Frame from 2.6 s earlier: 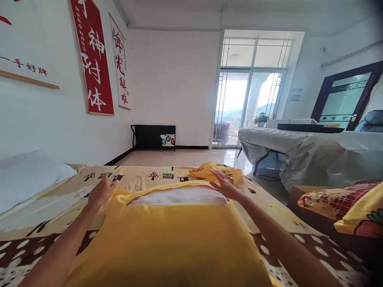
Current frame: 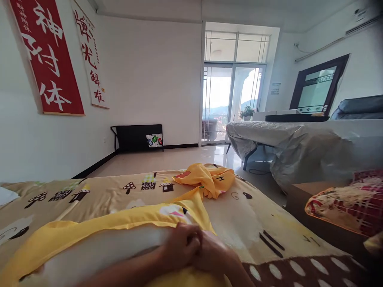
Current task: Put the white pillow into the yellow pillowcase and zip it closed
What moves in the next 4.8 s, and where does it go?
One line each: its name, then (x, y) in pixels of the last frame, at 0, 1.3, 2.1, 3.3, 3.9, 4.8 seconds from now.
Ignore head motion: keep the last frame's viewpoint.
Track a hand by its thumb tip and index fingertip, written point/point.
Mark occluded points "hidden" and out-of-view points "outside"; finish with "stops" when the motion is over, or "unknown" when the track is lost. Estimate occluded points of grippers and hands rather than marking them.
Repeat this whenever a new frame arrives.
yellow pillowcase with bunny print: (120, 225) (110, 234) (114, 234) (121, 230) (120, 230) (120, 234)
white pillow: (108, 251) (106, 264) (115, 262) stops
left hand: (199, 245)/(200, 252) (188, 237)/(190, 236) (198, 234)/(209, 220) (189, 229)/(196, 217) (192, 223)/(196, 214) unknown

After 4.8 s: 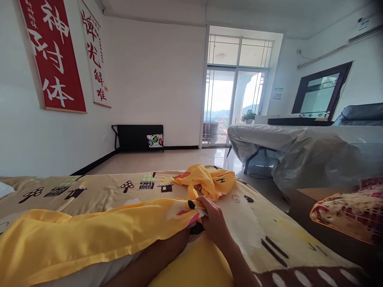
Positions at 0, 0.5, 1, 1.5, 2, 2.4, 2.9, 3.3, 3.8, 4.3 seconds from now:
white pillow: (107, 267) (107, 267) (98, 274) (102, 264) (101, 267) (107, 263) (113, 263) (113, 266) (116, 265) (116, 263)
right hand: (203, 216)/(194, 205) (201, 214)/(198, 205) (202, 222)/(195, 218) (203, 212)/(197, 209) (199, 210)/(195, 188) (198, 210)/(194, 189) (195, 217)/(194, 194) (199, 219)/(204, 221) (204, 218)/(200, 213) (204, 217)/(198, 208)

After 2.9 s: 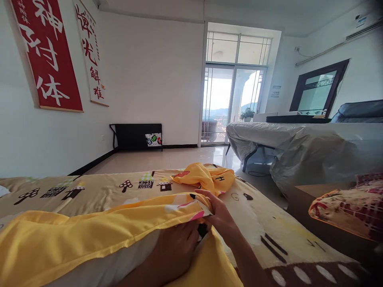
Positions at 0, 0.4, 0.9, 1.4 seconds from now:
right hand: (195, 216)/(194, 192) (199, 218)/(204, 220) (204, 217)/(200, 212) (204, 216)/(198, 207)

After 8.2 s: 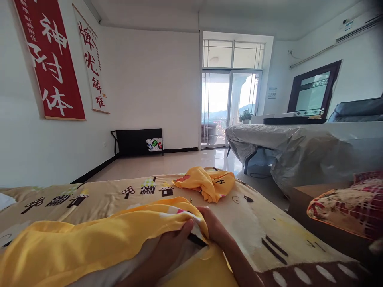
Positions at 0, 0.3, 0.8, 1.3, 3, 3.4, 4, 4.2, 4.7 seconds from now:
yellow pillowcase with bunny print: (114, 238) (102, 250) outside outside outside hidden hidden hidden hidden
right hand: (187, 221)/(188, 224) (220, 194)/(215, 194) (212, 148)/(225, 163) (246, 147)/(239, 154) (223, 159)/(230, 169) (224, 161)/(230, 169) (226, 166)/(225, 174) (225, 172)/(219, 183) unknown

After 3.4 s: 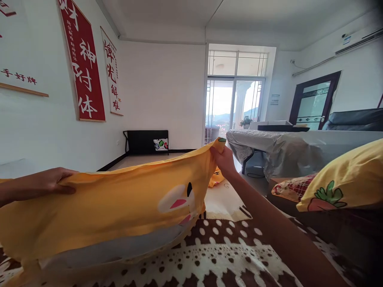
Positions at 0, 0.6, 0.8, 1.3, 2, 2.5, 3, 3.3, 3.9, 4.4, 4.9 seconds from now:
yellow pillowcase with bunny print: (117, 211) (118, 216) (124, 223) (152, 219) (164, 193) (159, 194) (157, 194) (161, 201) (158, 199) stops
white pillow: (117, 250) (115, 255) (128, 262) hidden hidden hidden hidden hidden hidden hidden hidden
right hand: (210, 147)/(213, 152) (208, 147)/(209, 151) (205, 145)/(205, 150) (223, 156)/(217, 151) (206, 196)/(199, 192) (198, 198)/(196, 194) (199, 194)/(197, 193) (198, 193)/(204, 200) (207, 185)/(203, 191) (200, 194)/(197, 195) (200, 207)/(198, 205)

